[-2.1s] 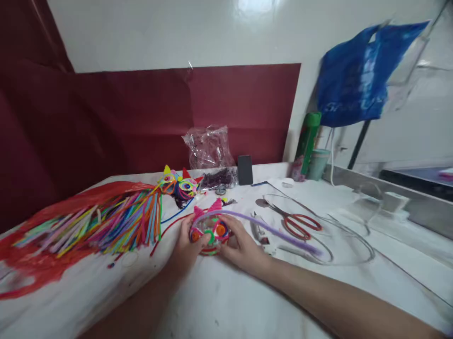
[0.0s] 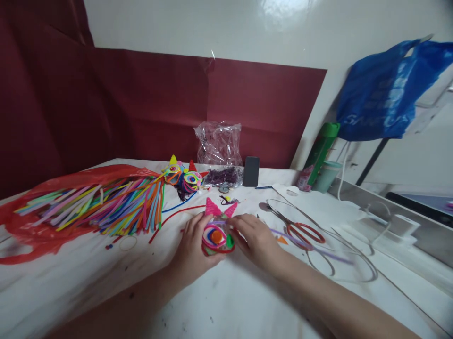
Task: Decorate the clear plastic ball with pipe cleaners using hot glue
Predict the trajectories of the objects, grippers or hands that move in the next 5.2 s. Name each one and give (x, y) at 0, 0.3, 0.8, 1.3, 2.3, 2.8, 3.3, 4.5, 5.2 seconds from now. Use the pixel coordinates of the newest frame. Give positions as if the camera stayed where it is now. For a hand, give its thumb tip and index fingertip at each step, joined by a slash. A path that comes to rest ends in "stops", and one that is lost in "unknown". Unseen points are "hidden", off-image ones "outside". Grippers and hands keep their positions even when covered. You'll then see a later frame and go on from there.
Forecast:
purple pipe cleaner: (287, 236) (273, 235) (251, 233) (231, 232) (267, 231) (267, 229) (276, 237) (262, 216) (263, 220)
left hand: (219, 249)/(213, 216) (220, 251)/(209, 211) (209, 233)/(201, 210) (212, 231)/(205, 214) (214, 235)/(207, 215) (215, 234)/(206, 215) (218, 238)/(207, 215) (218, 240)/(209, 214) (217, 238)/(211, 215)
right hand: (232, 230)/(225, 224) (234, 233)/(227, 234) (230, 236)/(224, 240) (234, 239)/(224, 241) (231, 239)/(224, 244) (230, 241)/(223, 247) (230, 242)/(226, 247) (234, 236)/(227, 240) (232, 239)/(230, 247)

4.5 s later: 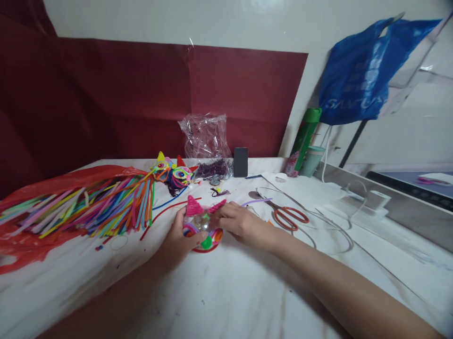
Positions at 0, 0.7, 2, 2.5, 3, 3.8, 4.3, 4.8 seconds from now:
white hot glue gun: (251, 211) (251, 211) (251, 211) (251, 211) (251, 211) (252, 226) (256, 223) (248, 228)
purple pipe cleaner: (246, 204) (247, 208) (254, 217) (255, 208) (240, 198) (223, 186) (235, 197) (233, 197)
right hand: (219, 225)/(213, 230) (217, 228)/(218, 236) (216, 225)/(208, 223) (218, 222)/(208, 216) (248, 258)/(241, 255) (270, 236)/(265, 235) (258, 238)/(248, 238) (251, 242)/(251, 248)

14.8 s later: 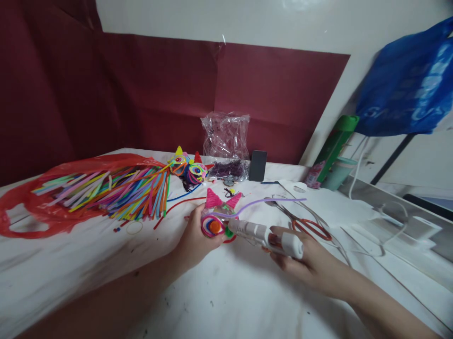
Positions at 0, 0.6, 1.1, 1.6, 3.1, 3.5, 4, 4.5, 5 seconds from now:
right hand: (278, 255)/(279, 262) (280, 253)/(285, 261) (281, 250)/(282, 259) (279, 252)/(282, 260) (283, 249)/(284, 257) (284, 247)/(286, 256) (281, 250)/(281, 257) stops

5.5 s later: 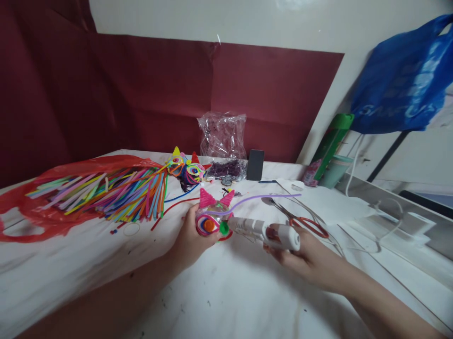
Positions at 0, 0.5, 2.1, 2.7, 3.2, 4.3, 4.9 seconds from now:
clear plastic ball decorated with pink ears and orange eyes: (215, 219) (215, 220) (216, 220) (217, 220) (208, 214) (216, 219) (216, 221)
white hot glue gun: (266, 233) (263, 233) (260, 234) (260, 233) (278, 232) (253, 211) (253, 211)
purple pipe cleaner: (249, 198) (252, 202) (252, 202) (250, 199) (232, 182) (236, 213) (225, 222)
left hand: (219, 232)/(204, 205) (219, 233)/(205, 206) (220, 233)/(206, 207) (220, 233)/(205, 206) (212, 219)/(199, 202) (217, 232)/(203, 205) (217, 234)/(204, 205)
right hand: (276, 247)/(278, 254) (272, 251)/(272, 258) (272, 253)/(271, 259) (273, 252)/(272, 256) (280, 243)/(281, 244) (242, 222)/(234, 214) (239, 230)/(225, 228)

